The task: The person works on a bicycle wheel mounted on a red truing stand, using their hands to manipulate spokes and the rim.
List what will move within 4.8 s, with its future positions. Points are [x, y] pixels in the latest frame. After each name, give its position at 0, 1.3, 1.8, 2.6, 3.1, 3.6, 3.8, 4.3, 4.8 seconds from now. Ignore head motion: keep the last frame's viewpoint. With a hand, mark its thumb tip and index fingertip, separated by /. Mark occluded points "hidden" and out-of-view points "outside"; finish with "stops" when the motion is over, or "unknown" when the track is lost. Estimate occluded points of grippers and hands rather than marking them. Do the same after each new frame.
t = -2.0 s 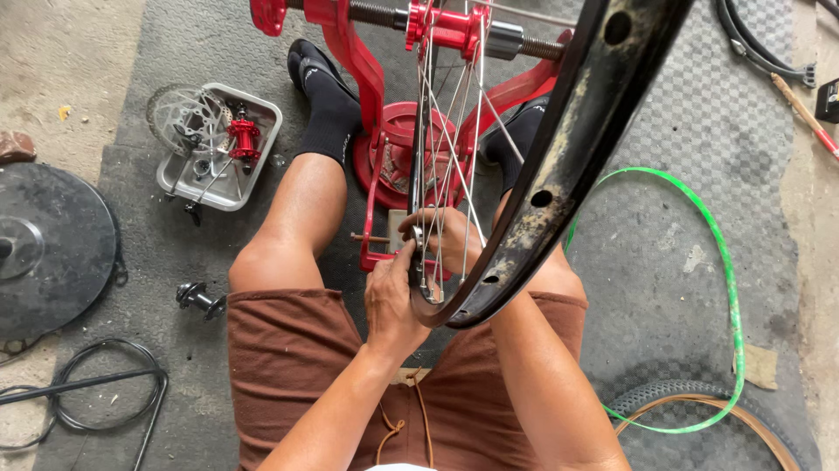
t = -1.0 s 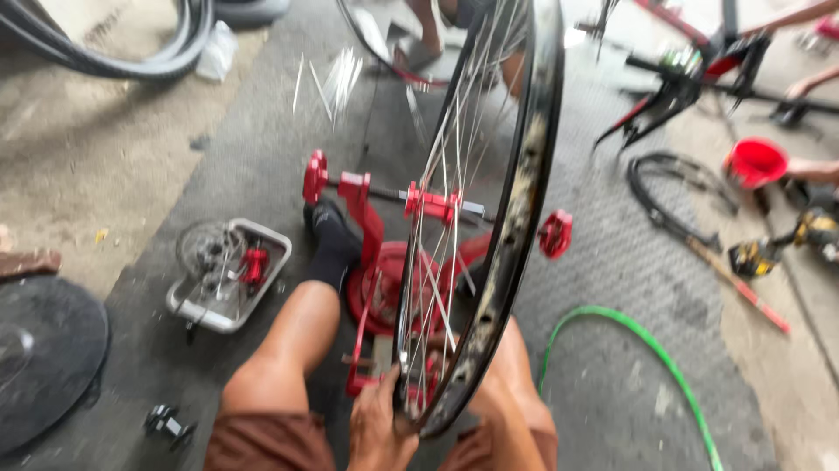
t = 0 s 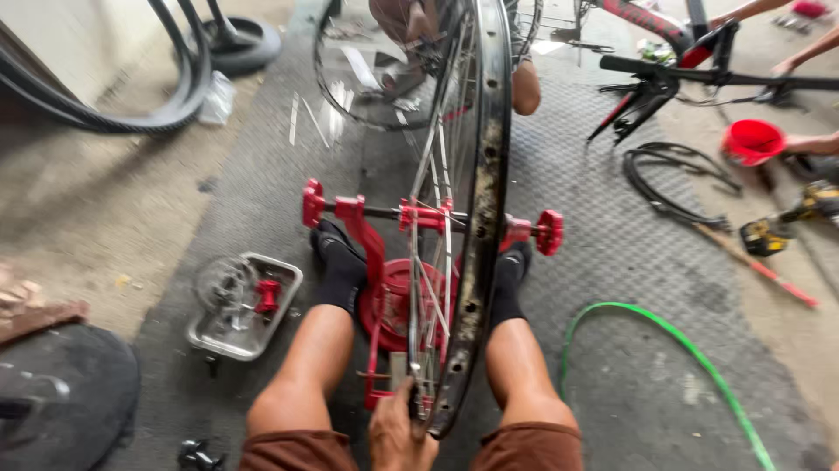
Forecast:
black bicycle wheel with red hub: [455, 216] [446, 218] [442, 213] [449, 235] [454, 255] [471, 271] [479, 271] [468, 269] [452, 270]
small silver spoke wrench: [414, 370] [414, 370] [414, 370] [414, 370] [405, 324] [418, 313] [436, 321] [424, 349] hidden
left hand: [425, 417]/[405, 375] [418, 407]/[399, 368] [414, 402]/[398, 365] [420, 366]/[399, 328] [411, 366]/[396, 332] [428, 375]/[398, 340] [424, 375]/[397, 337] [428, 365]/[401, 339] [430, 378]/[407, 329]
right hand: [487, 72]/[472, 46] [459, 102]/[470, 75] [493, 93]/[497, 56] [447, 317]/[443, 311] [402, 335]/[389, 324] [422, 318]/[423, 316] [436, 332]/[442, 329] [421, 350]/[426, 340] [423, 341]/[429, 330]

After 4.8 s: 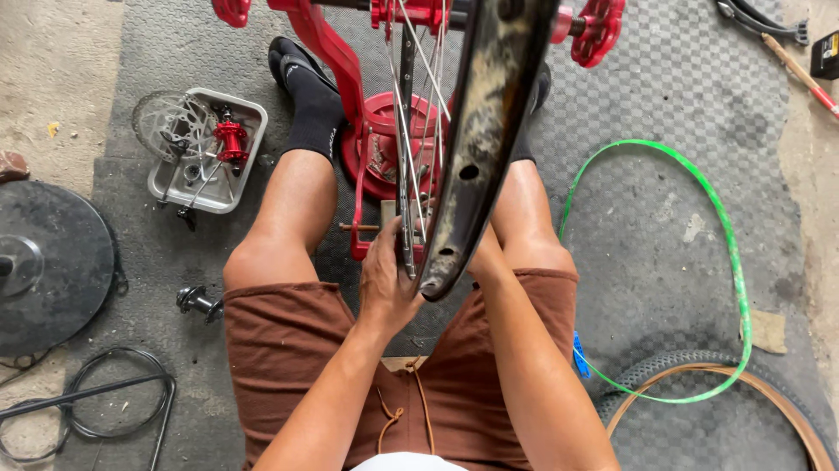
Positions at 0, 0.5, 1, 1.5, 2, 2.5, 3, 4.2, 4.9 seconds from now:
black bicycle wheel with red hub: [465, 131] [483, 106] [445, 105] [424, 104] [467, 70] [445, 36] [462, 4] [515, 69] [518, 103]
small silver spoke wrench: hidden hidden hidden hidden hidden hidden [421, 361] [370, 166] [380, 152]
left hand: [431, 272]/[400, 217] [442, 307]/[415, 267] [438, 303]/[409, 272] [424, 288]/[405, 264] [431, 263]/[420, 244] [441, 237]/[418, 218] [419, 269]/[400, 233] [416, 242]/[382, 190] [426, 258]/[375, 205]
right hand: [422, 222]/[430, 206] [421, 273]/[436, 253] [414, 275]/[424, 261] [415, 272]/[425, 259] [417, 254]/[416, 253] [417, 249]/[409, 251] [409, 247]/[397, 233] [437, 172]/[446, 156] [440, 190]/[445, 177]

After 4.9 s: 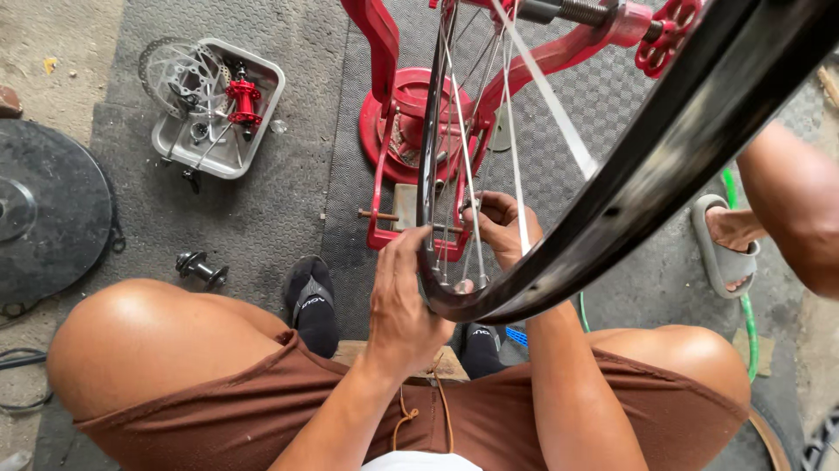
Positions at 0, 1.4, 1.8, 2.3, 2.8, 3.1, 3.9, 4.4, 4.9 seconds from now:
black bicycle wheel with red hub: [564, 150] [556, 168] [556, 166] [548, 165] [559, 162] stops
left hand: [464, 279]/[422, 227] [456, 276]/[434, 254] [457, 276]/[418, 237] [459, 277]/[422, 241] [470, 286]/[431, 254] [447, 285]/[427, 244] [459, 276]/[425, 247] [457, 276]/[427, 250] [452, 269]/[427, 250]

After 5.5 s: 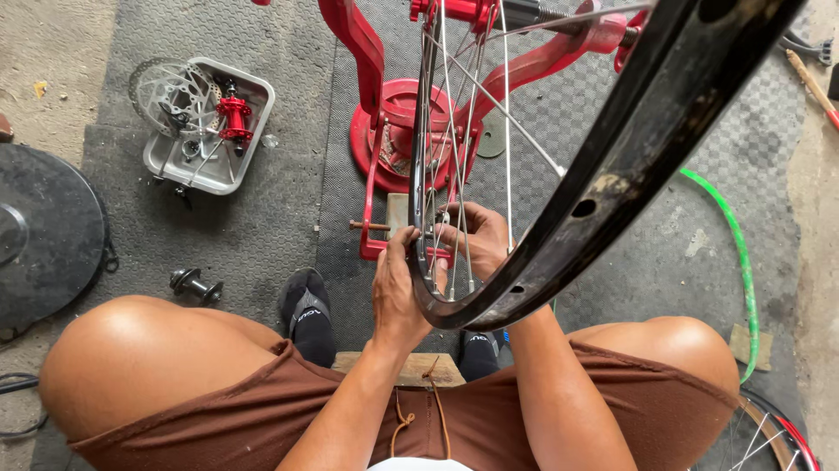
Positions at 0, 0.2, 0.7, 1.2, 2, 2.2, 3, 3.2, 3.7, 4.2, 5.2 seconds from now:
small silver spoke wrench: [443, 217] [444, 215] [435, 217] [425, 227] [430, 199] [465, 198] [456, 202] [455, 204] [439, 210] [433, 211] [422, 220]
left hand: [443, 264]/[410, 227] [445, 267]/[410, 223] [443, 265]/[414, 228] [449, 271]/[395, 213] [452, 279]/[417, 243] [446, 274]/[413, 228] [466, 290]/[417, 241] [459, 277]/[413, 233] [445, 268]/[412, 232] [442, 269]/[414, 226] [434, 270]/[408, 227]
right hand: [437, 227]/[439, 212] [437, 227]/[440, 211] [423, 228]/[434, 213] [428, 233]/[413, 219] [444, 209]/[444, 199] [455, 206]/[467, 201] [450, 212]/[451, 197] [446, 213]/[447, 195] [436, 226]/[439, 205] [427, 223]/[431, 202] [418, 222]/[418, 216]

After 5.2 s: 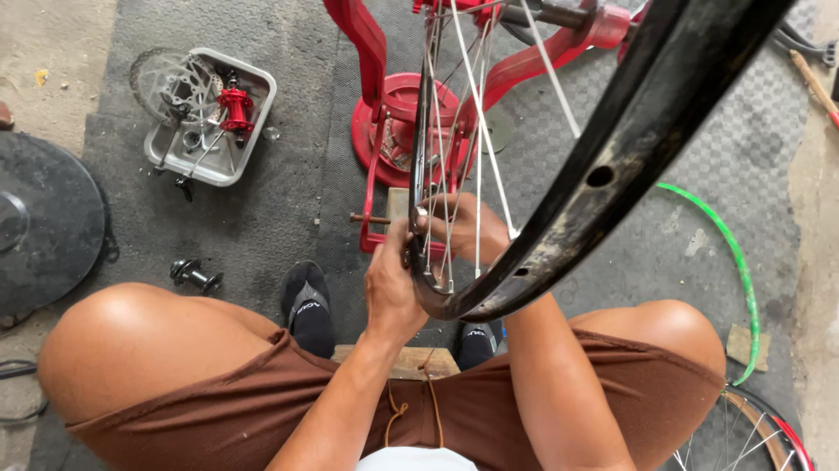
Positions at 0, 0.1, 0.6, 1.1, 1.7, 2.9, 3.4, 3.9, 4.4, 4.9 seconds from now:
small silver spoke wrench: [421, 216] [418, 217] [426, 213] [462, 183] [468, 187] [461, 191] stops
left hand: [433, 265]/[407, 223] [438, 269]/[388, 211] [435, 264]/[415, 224] [479, 332]/[424, 285] [435, 274]/[406, 231] [447, 269]/[408, 229] [445, 267]/[410, 228] [446, 270]/[411, 229] [447, 266]/[410, 228] [449, 265]/[416, 253]
right hand: [417, 218]/[417, 213] [421, 222]/[418, 216] [437, 217]/[428, 205] [449, 190]/[454, 183] [454, 198]/[461, 184] [450, 206]/[461, 191] [448, 206]/[459, 190] stops

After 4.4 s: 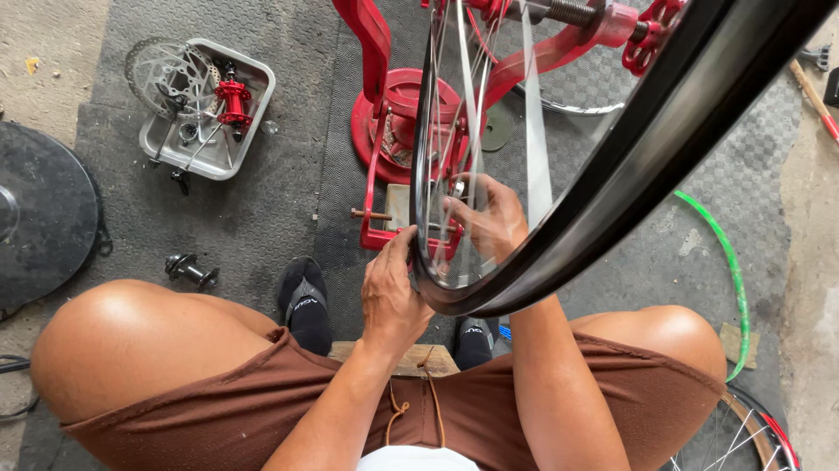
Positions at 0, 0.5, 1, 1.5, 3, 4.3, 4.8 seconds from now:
small silver spoke wrench: [459, 188] [459, 189] [456, 188] [455, 190] [431, 215] [426, 195] [464, 184]
left hand: [449, 265]/[412, 226] [452, 265]/[418, 252] [453, 266]/[419, 251] [452, 269]/[416, 250] [444, 262]/[414, 233] [473, 298]/[421, 241] [419, 279]/[394, 237]
right hand: [448, 201]/[453, 184] [444, 205]/[456, 184] [444, 205]/[450, 186] [442, 204]/[455, 185] [426, 230]/[425, 207] [437, 205]/[440, 204] [461, 195]/[470, 189]

